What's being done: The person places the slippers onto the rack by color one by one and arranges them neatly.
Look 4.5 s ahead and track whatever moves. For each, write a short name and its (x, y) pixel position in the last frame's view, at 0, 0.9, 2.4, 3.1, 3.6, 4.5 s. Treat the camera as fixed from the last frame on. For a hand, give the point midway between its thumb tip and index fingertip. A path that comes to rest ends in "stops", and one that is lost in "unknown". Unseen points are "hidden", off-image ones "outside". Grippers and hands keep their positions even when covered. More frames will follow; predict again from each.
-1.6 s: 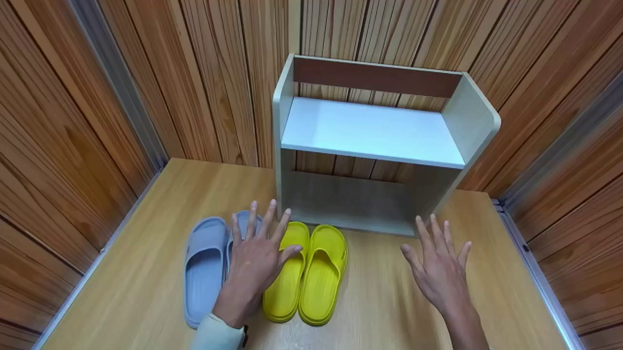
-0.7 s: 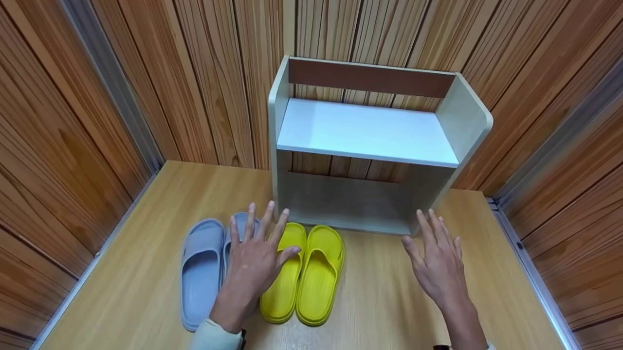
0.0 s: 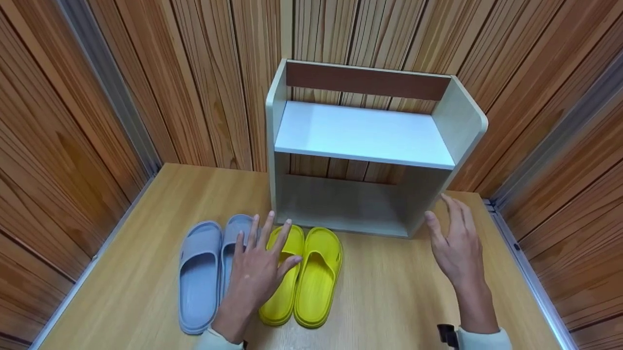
left hand: (300, 241) (309, 257) (316, 263) stops
right hand: (439, 205) (479, 164) (487, 125) stops

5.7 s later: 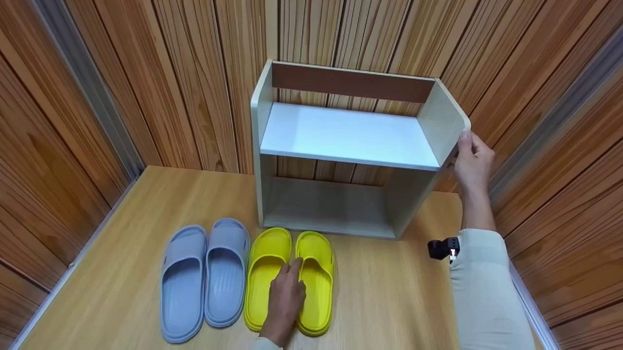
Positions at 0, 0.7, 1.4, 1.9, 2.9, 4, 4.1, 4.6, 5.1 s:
yellow slipper: (314, 282) (320, 279) (326, 267) (332, 256) (330, 237) (356, 188) (357, 188) (372, 175) (387, 165)
left hand: (306, 271) (309, 269) (314, 257) (317, 246) (312, 227) (340, 174) (342, 172) (358, 159) (377, 148)

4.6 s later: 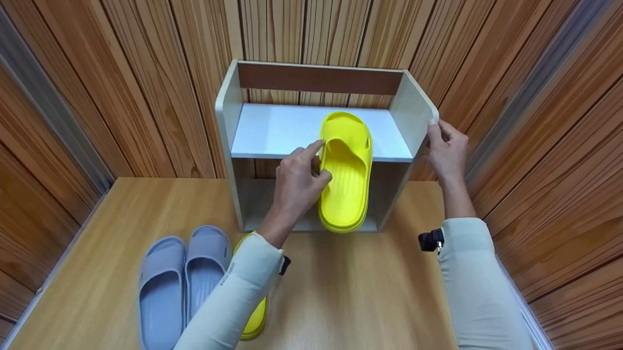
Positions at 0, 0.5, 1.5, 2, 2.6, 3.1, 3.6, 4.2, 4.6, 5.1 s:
yellow slipper: (346, 171) (359, 160) (379, 137) (382, 139) stops
left hand: (331, 156) (349, 144) (372, 120) (375, 121) (378, 122) (377, 124) (377, 128) (365, 141) (343, 151) (316, 165)

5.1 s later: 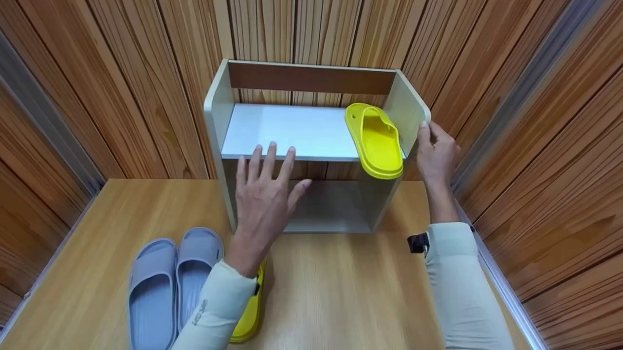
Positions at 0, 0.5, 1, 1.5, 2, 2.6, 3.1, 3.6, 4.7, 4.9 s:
yellow slipper: (243, 286) (243, 286) (243, 286) (243, 286) (243, 286) (243, 288) (244, 289) (246, 288) (255, 271) (255, 269)
left hand: (306, 166) (284, 194) (259, 231) (251, 247) (249, 262) (242, 268) (240, 271) (240, 272) (246, 255) (246, 253)

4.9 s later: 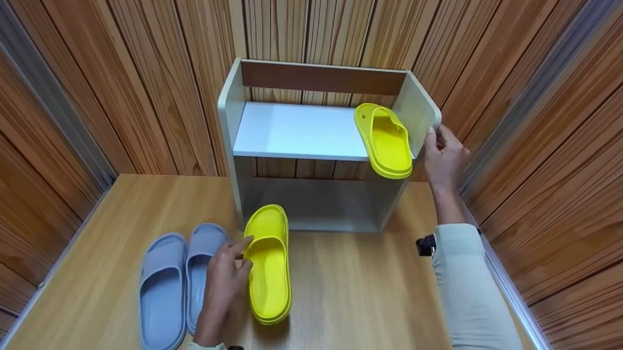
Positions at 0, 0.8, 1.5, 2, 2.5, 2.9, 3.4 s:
yellow slipper: (268, 263) (273, 248) (286, 229) (293, 204) (304, 178) (307, 164) (323, 149)
left hand: (255, 249) (255, 233) (267, 212) (273, 187) (286, 161) (292, 146) (310, 129)

